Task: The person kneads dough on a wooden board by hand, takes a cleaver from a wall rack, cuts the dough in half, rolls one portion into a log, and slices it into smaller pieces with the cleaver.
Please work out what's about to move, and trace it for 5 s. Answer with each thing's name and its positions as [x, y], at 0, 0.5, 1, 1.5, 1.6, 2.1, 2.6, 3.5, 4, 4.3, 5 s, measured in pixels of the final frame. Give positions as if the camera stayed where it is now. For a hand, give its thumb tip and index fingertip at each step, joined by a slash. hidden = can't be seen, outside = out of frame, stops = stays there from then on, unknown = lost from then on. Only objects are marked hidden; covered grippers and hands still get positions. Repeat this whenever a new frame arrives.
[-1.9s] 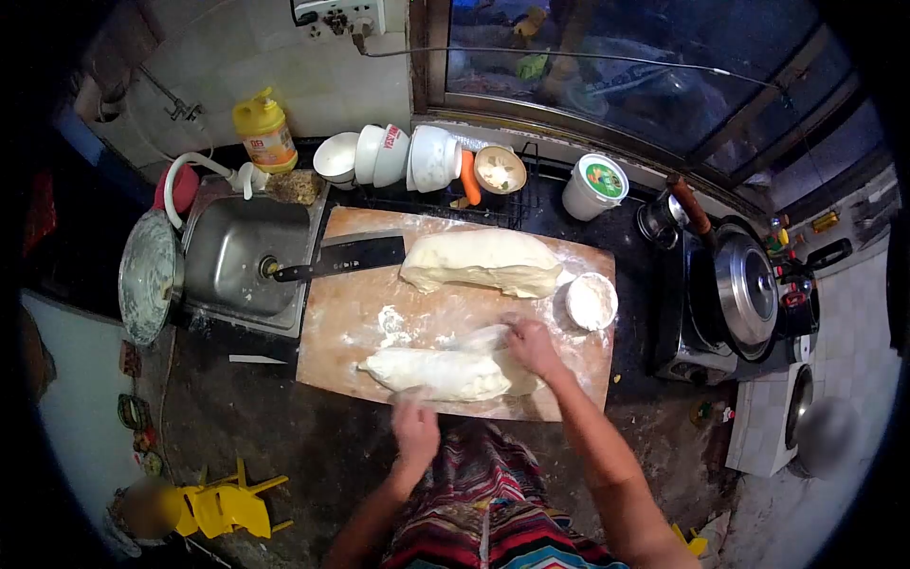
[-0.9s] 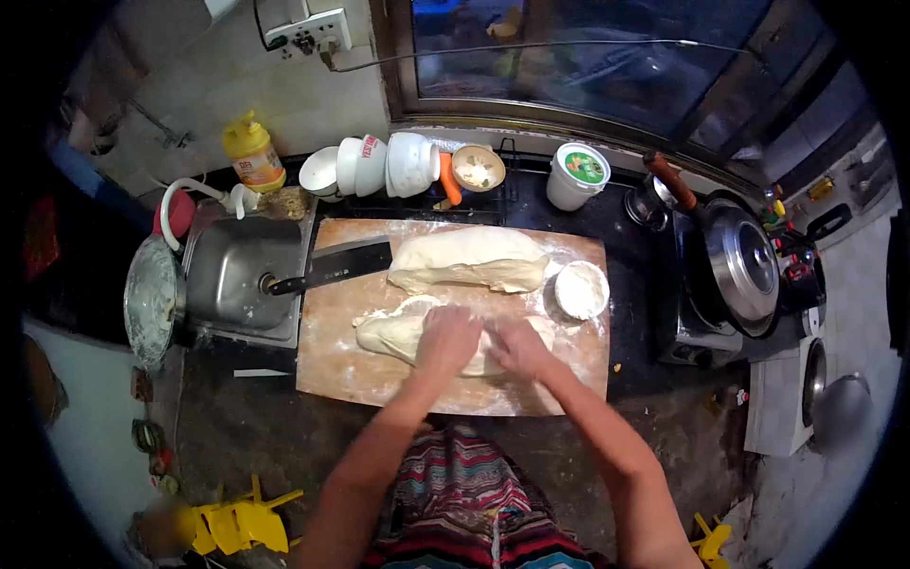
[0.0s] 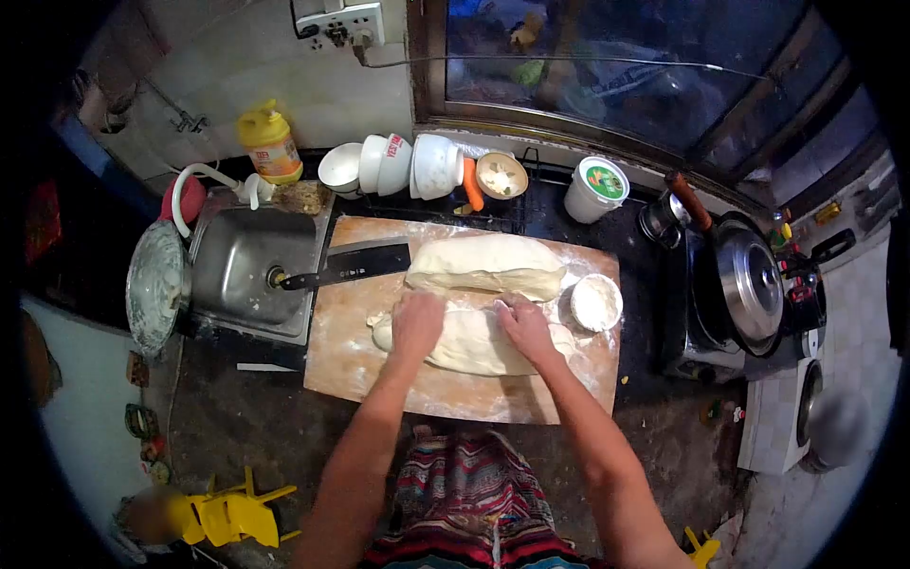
dough log: [469, 341] [457, 360] [457, 335] [460, 369] [464, 347] [481, 363] [462, 336] [476, 338] [466, 371] [458, 342] [454, 342]
left hand: [443, 303]/[433, 302] [425, 341]/[417, 331] [428, 273]/[442, 290] [473, 372]/[470, 354] [476, 334]/[470, 324] [481, 340]/[468, 337] [449, 309]/[443, 308] [486, 309]/[476, 310] [444, 375]/[436, 357] [433, 325]/[424, 318] [388, 302]/[381, 305]
right hand: [502, 314]/[502, 303] [478, 367]/[483, 343] [475, 343]/[480, 322] [498, 407]/[499, 367] [498, 386]/[505, 354] [524, 396]/[527, 369] [478, 319]/[487, 314] [528, 352]/[537, 332] [479, 398]/[485, 369] [479, 340]/[488, 327] [508, 354]/[513, 343]

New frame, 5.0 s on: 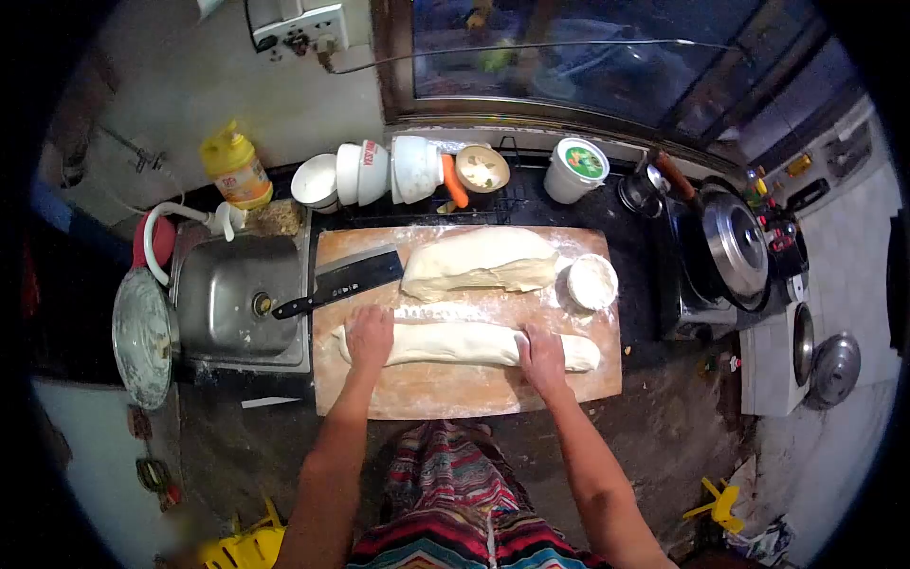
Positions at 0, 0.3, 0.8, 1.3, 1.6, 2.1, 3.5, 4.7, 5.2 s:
dough log: [462, 343] [491, 353] [499, 369] [489, 392] [476, 339] [493, 357] [463, 351] [512, 375] [515, 377]
left hand: [388, 315]/[381, 318] [480, 322]/[470, 317] [482, 372]/[476, 345] [444, 412]/[436, 379] [433, 357]/[415, 324] [406, 359]/[389, 343] [371, 357]/[352, 336] [506, 379]/[493, 352] [485, 403]/[477, 366]
right hand: [517, 346]/[519, 334] [517, 331]/[519, 319] [527, 385]/[530, 359] [556, 397]/[557, 378] [556, 354]/[564, 328] [596, 377]/[593, 352] [499, 370]/[506, 334] [560, 393]/[555, 367] [567, 385]/[569, 355]

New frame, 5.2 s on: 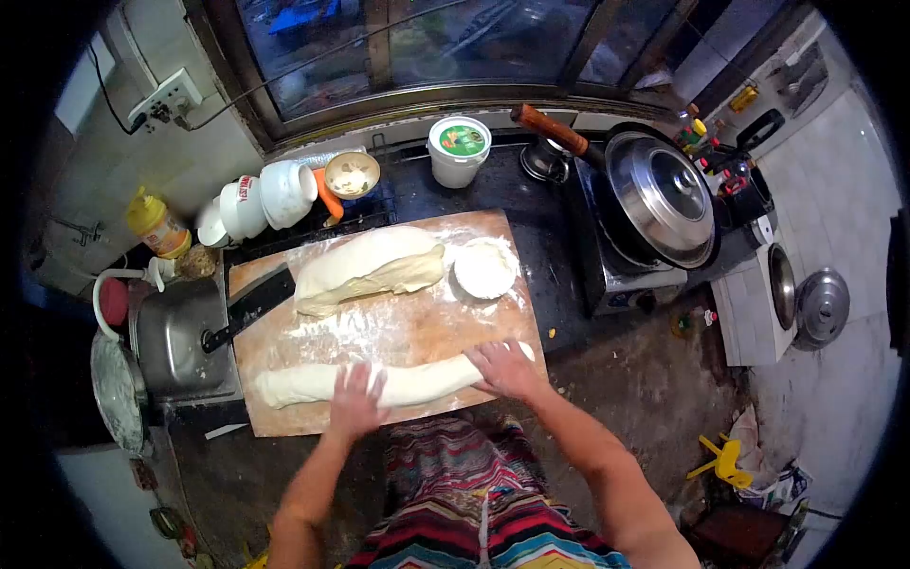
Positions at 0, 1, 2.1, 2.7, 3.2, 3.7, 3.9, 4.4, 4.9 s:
dough log: [398, 384] [375, 374] [248, 405] [382, 364] [387, 364] [389, 364] [384, 365] [335, 363] [335, 363]
black cleaver: [256, 303] [256, 303] [253, 305] [243, 324] [483, 378] [497, 375] [498, 356] [471, 372] [464, 360]
tapered dough piece: hidden hidden hidden hidden hidden hidden [514, 360] [517, 326] [520, 326]
left hand: [394, 410]/[377, 373] [319, 394]/[309, 362] [221, 355]/[217, 333] [246, 387]/[236, 374] [481, 435]/[469, 432] [503, 427]/[492, 427] [502, 403]/[491, 403] [482, 429]/[464, 424] [477, 408]/[462, 405]
right hand: [474, 383]/[471, 351] [507, 376]/[502, 344] [364, 392]/[386, 328] [499, 377]/[509, 340] [514, 376]/[516, 350] [515, 374]/[516, 350] [521, 365]/[524, 346] [523, 356]/[519, 334] [512, 386]/[502, 361]

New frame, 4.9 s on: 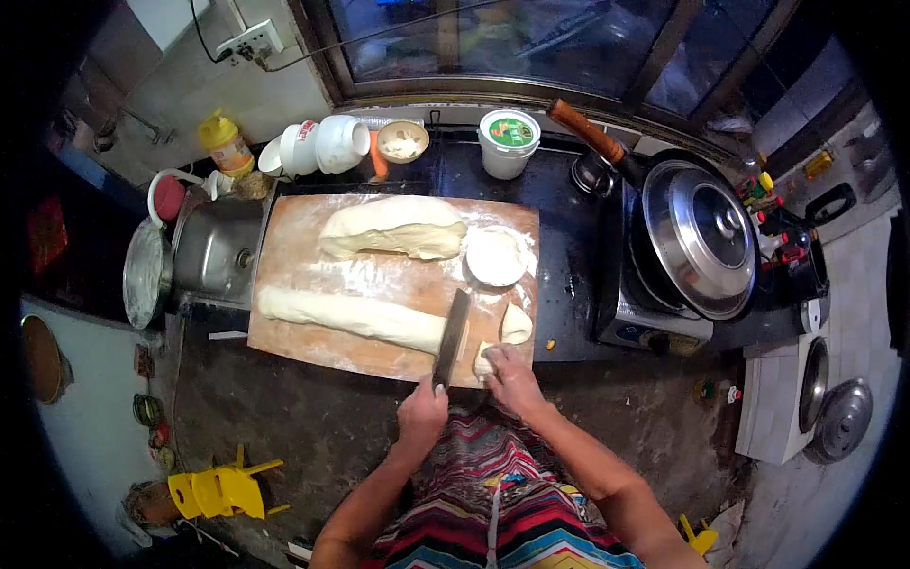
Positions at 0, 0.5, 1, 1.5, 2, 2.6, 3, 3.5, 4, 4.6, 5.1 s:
black cleaver: [451, 339] [437, 328] [399, 334] [411, 303] [390, 311] [358, 323] [348, 302] [343, 292] [320, 304] [297, 307] [271, 305]
small dough piece: hidden [456, 331] [468, 331] [477, 323] stops
small dough piece: hidden hidden hidden [427, 324] [424, 351] stops
small dough piece: hidden hidden hidden hidden [414, 317] [429, 301] stops
small dough piece: hidden hidden hidden hidden hidden hidden hidden [368, 300] [386, 294] stops
left hand: [442, 386]/[431, 379] [431, 382]/[422, 380] [399, 389]/[388, 384] [409, 355]/[399, 351] [392, 363]/[381, 360] [362, 378]/[349, 369] [353, 355]/[343, 354] [348, 339]/[339, 336] [330, 348]/[320, 345] [305, 349]/[295, 343] [280, 351]/[274, 347]
right hand: [486, 380]/[485, 351] [462, 357]/[465, 323] [472, 345]/[468, 312] [434, 344]/[432, 305] [420, 346]/[419, 302] [417, 324]/[416, 281] [384, 349]/[377, 314] [365, 322]/[363, 276] [367, 317]/[365, 271] [341, 337]/[333, 294] [337, 301]/[336, 265]

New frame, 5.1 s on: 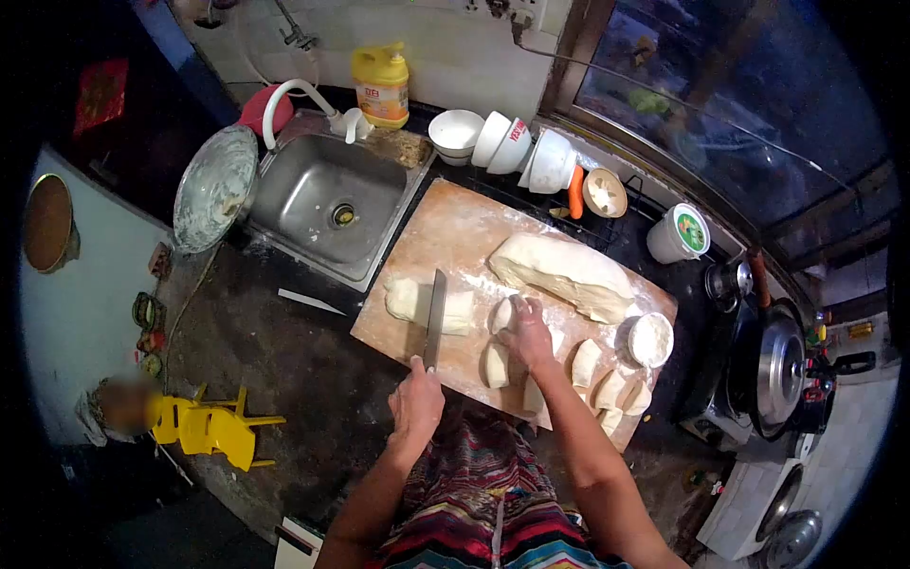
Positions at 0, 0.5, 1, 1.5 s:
black cleaver: [435, 319] [433, 304] [421, 300] [386, 297]
left hand: [432, 374]/[414, 361] [422, 354]/[407, 342] [409, 349]/[398, 339] [377, 349]/[366, 339]
right hand: [502, 333]/[513, 295] [463, 352]/[462, 306] [435, 328]/[439, 285] [423, 310]/[421, 276]

